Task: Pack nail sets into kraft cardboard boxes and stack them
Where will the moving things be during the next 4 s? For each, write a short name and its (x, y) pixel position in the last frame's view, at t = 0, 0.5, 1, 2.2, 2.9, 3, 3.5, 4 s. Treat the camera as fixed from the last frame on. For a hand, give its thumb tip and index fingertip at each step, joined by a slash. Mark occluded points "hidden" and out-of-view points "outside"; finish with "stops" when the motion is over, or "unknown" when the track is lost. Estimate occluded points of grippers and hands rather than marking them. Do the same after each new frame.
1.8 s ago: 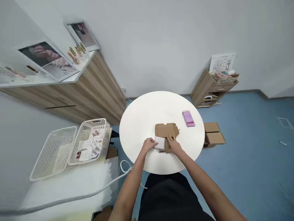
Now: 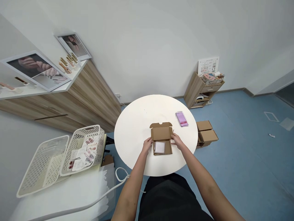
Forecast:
kraft cardboard box: (162, 141) (162, 142) (162, 142) (163, 148) (161, 148) (161, 147) (162, 148) (163, 153)
left hand: (153, 138)/(154, 137) (154, 138)/(151, 135) (152, 141)/(153, 135) (154, 147)/(154, 141) (153, 146)/(153, 140) (153, 145)/(153, 140) (152, 149)/(154, 142) (157, 163)/(155, 150)
right hand: (171, 136)/(169, 133) (171, 135)/(168, 132) (170, 137)/(169, 135) (172, 146)/(170, 142) (171, 146)/(169, 140) (171, 146)/(170, 143) (172, 148)/(169, 141) (171, 161)/(171, 148)

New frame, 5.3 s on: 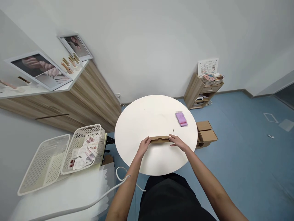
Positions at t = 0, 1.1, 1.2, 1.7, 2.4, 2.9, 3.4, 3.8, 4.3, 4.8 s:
kraft cardboard box: (160, 139) (159, 138) (159, 138) (159, 139) (159, 141) (158, 139) (158, 142) (191, 129) (209, 120) (205, 122)
left hand: (150, 138)/(150, 137) (151, 134)/(148, 138) (151, 134)/(149, 137) (150, 137)/(151, 135) (156, 146)/(159, 135) (155, 144)/(159, 134) (152, 140)/(151, 140) (184, 129)/(178, 126) (204, 122)/(199, 118) (204, 127)/(198, 121)
right hand: (169, 137)/(168, 134) (168, 136)/(166, 134) (168, 136)/(167, 131) (168, 137)/(166, 135) (164, 145)/(160, 136) (163, 144)/(159, 135) (164, 142)/(160, 140) (204, 135)/(203, 124) (219, 119)/(216, 118) (213, 123)/(211, 122)

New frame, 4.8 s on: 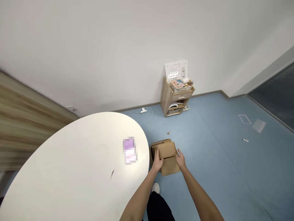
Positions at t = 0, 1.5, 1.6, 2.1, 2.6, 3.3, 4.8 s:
kraft cardboard box: (166, 150) hidden hidden hidden hidden hidden (167, 157)
left hand: (164, 158)/(159, 149) outside outside outside outside unknown
right hand: (175, 153)/(174, 148) outside outside outside outside unknown

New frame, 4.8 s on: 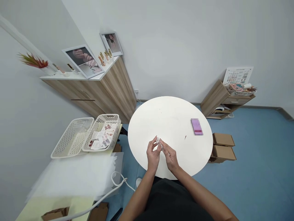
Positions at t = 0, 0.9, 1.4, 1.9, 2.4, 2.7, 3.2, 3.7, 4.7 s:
press-on nail set card: hidden hidden hidden hidden (110, 136) (109, 134) (116, 139) (152, 141) (156, 143)
left hand: (160, 144)/(157, 137) (149, 136)/(152, 135) (140, 143)/(141, 141) (101, 150)/(102, 146) (105, 152)/(97, 147) (103, 154)/(96, 147) (110, 141)/(112, 140) (150, 138)/(151, 138) (152, 143)/(152, 141)
right hand: (164, 149)/(160, 141) (166, 135)/(167, 137) (165, 138)/(166, 136) (123, 135)/(124, 131) (102, 148)/(106, 139) (102, 147)/(104, 137) (115, 145)/(111, 133) (167, 140)/(170, 135) (165, 137)/(163, 137)

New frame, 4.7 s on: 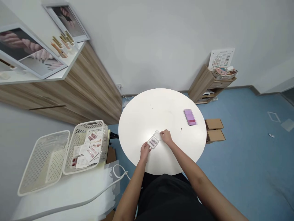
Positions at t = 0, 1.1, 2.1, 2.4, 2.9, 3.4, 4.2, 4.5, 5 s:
clear plastic case: (155, 139) (157, 139) (159, 120) stops
press-on nail set card: (153, 142) (157, 139) (159, 120) stops
white foam wrapping sheet: hidden hidden hidden hidden (72, 201) (70, 207) (132, 171) (145, 155) (151, 143)
left hand: (148, 144)/(148, 142) (157, 152)/(156, 143) (157, 153)/(156, 142) (159, 152)/(157, 143) (117, 189)/(106, 184) (107, 206)/(97, 199) (147, 186)/(144, 171) (161, 167)/(160, 154) (166, 149)/(163, 139)
right hand: (161, 135)/(159, 135) (160, 149)/(155, 142) (161, 124)/(159, 117) (154, 133)/(151, 127) (122, 173)/(115, 168) (108, 188)/(112, 181) (159, 146)/(155, 146) (163, 126)/(159, 127) (161, 124)/(156, 115)

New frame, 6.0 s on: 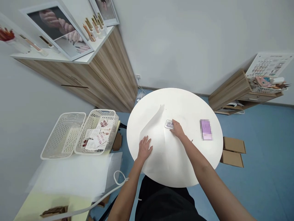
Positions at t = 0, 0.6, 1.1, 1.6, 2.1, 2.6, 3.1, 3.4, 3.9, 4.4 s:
clear plastic case: (170, 125) (166, 137) (160, 151) (161, 152) (161, 152) (161, 152) (162, 154) (161, 157) (160, 148) (161, 150)
press-on nail set card: (170, 125) (166, 137) (160, 151) (160, 151) hidden hidden hidden hidden hidden hidden
white foam wrapping sheet: (153, 138) (160, 135) (160, 135) (160, 138) (161, 136) (161, 135) (161, 135) (161, 136) (161, 132) (161, 133)
left hand: (151, 145)/(151, 139) (161, 152)/(160, 139) (154, 167)/(153, 154) (154, 168)/(157, 167) (152, 153)/(154, 150) (159, 158)/(162, 149) (159, 159)/(162, 149) (160, 162)/(161, 155) (156, 149)/(155, 146) (158, 155)/(161, 146)
right hand: (171, 129)/(171, 120) (167, 142)/(169, 132) (164, 155)/(160, 145) (165, 172)/(164, 164) (168, 153)/(168, 154) (166, 147)/(167, 149) (164, 161)/(161, 152) (166, 161)/(163, 156) (164, 147)/(164, 142) (166, 154)/(162, 146)

